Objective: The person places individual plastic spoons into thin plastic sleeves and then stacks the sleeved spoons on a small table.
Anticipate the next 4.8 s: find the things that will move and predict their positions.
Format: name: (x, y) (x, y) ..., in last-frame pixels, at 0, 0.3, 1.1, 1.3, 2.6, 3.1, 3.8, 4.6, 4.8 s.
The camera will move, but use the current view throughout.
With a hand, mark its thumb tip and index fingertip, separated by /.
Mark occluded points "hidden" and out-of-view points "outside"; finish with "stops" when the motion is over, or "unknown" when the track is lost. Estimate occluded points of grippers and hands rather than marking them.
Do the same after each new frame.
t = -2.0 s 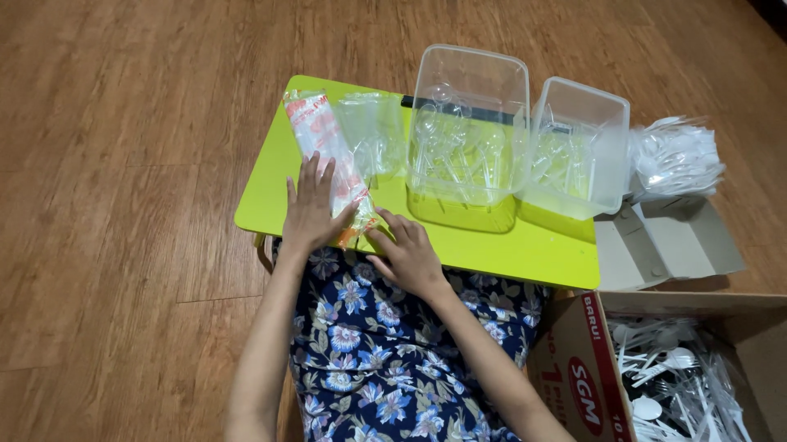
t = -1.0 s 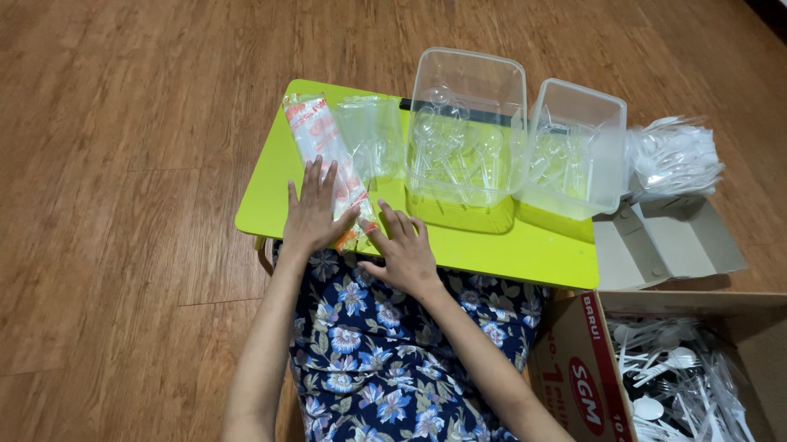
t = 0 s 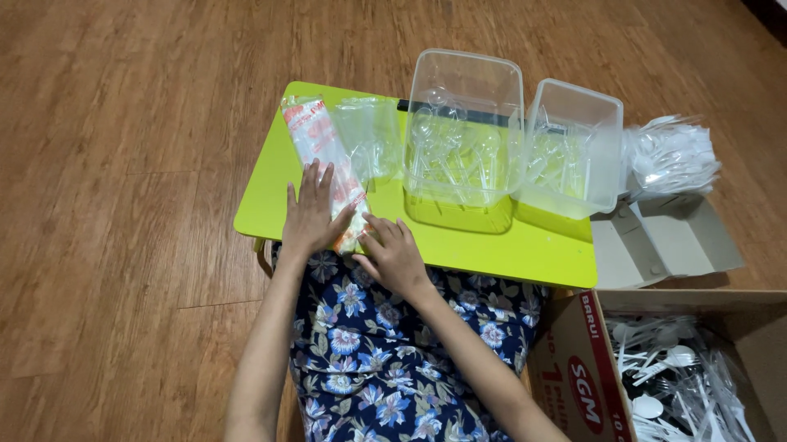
thin clear plastic sleeve: hidden hidden (444, 266) (467, 256) (479, 264) (484, 269) (483, 271) (472, 281) (472, 282)
clear plastic utensil: hidden hidden hidden hidden hidden (609, 160) (543, 225) (517, 228) (517, 227)
left hand: (357, 207)/(332, 165) (357, 209)/(331, 165) (441, 257)/(446, 223) (480, 226)/(482, 207) (498, 228)/(503, 222) (496, 231)/(506, 223) (502, 236)/(506, 231) (493, 245)/(497, 239) (491, 248)/(494, 242)
right hand: (353, 255)/(360, 238) (365, 250)/(366, 247) (466, 241)/(462, 236) (482, 220)/(482, 215) (548, 173)/(552, 146) (611, 145)/(598, 144) (531, 221)/(523, 212) (531, 223)/(547, 203) (538, 222)/(562, 206)

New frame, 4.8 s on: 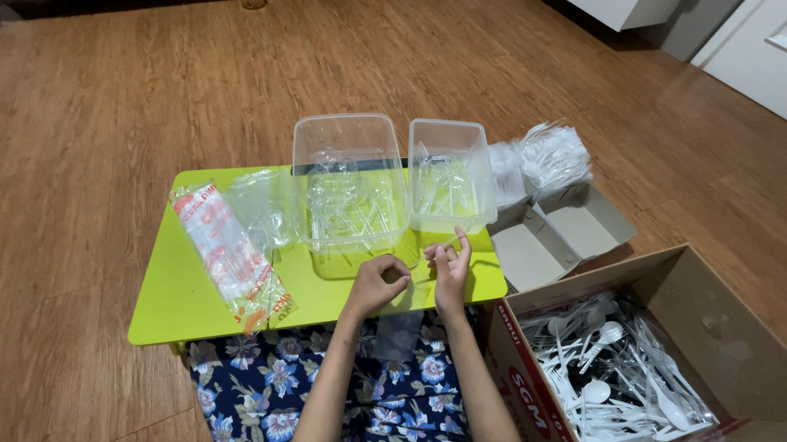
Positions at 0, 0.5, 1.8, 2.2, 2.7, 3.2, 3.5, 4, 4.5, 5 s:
clear plastic utensil: (425, 257) (421, 260) (414, 273) (397, 319) (401, 332) (399, 328) (400, 328) (400, 329) (402, 331) (395, 339)
clear plastic spoon: hidden hidden hidden hidden hidden hidden hidden (363, 201) (439, 244) (433, 255)
left hand: (408, 282)/(410, 276) (408, 281)/(409, 275) (410, 282)/(411, 277) (405, 272)/(402, 266) (406, 270)/(406, 257) (402, 266)/(398, 241) (403, 265)/(398, 240) (405, 265)/(401, 242) (411, 267)/(410, 261) (407, 274)/(408, 269)
right hand: (441, 248)/(458, 228) (430, 252)/(438, 231) (428, 250)/(426, 254) (410, 261)/(412, 258) (348, 206)/(347, 187) (349, 221)/(352, 209) (352, 216)/(364, 206) (363, 196)/(361, 193) (452, 236)/(461, 232) (449, 244)/(450, 247)

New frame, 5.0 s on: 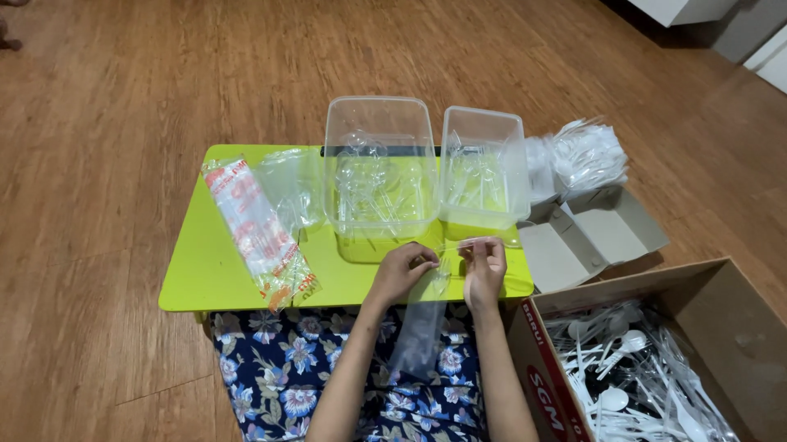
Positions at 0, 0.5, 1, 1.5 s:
clear plastic spoon: (462, 248) (455, 251) (456, 256) (441, 268)
right hand: (480, 238)/(481, 241) (478, 238)/(481, 236) (482, 238)/(479, 233) (455, 245)/(458, 237)

